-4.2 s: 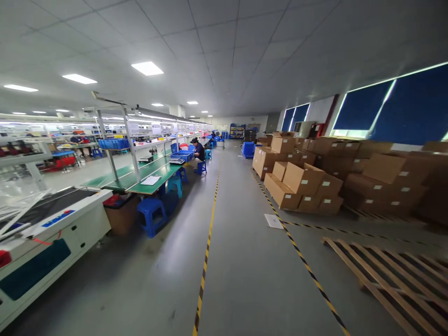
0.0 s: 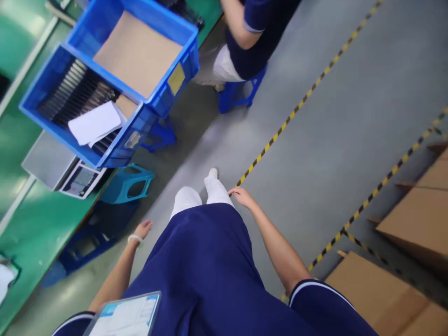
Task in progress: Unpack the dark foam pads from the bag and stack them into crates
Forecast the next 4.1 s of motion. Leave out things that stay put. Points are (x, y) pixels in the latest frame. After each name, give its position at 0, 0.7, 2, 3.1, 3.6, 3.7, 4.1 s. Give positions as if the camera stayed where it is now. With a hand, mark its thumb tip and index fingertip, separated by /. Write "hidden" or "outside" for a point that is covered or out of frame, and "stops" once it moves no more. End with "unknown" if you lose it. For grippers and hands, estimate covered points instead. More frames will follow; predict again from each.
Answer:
digital weighing scale with steel platform: (62, 165) (62, 165) (59, 172) (56, 190) (40, 186) (34, 185) (34, 185)
left hand: (155, 220)/(156, 222) (136, 192)/(135, 192) (84, 155)/(73, 159) (67, 167)/(57, 162) unknown

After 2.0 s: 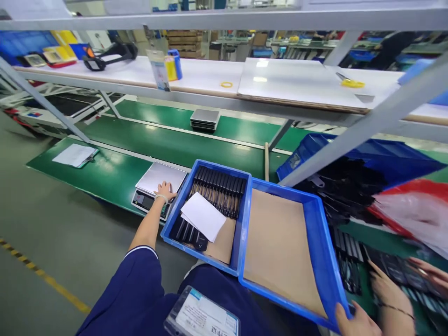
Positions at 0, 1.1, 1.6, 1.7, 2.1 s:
digital weighing scale with steel platform: (159, 189) (145, 182) (149, 168) (149, 164) (149, 164)
left hand: (177, 193)/(173, 183) (166, 178)/(169, 170) unknown

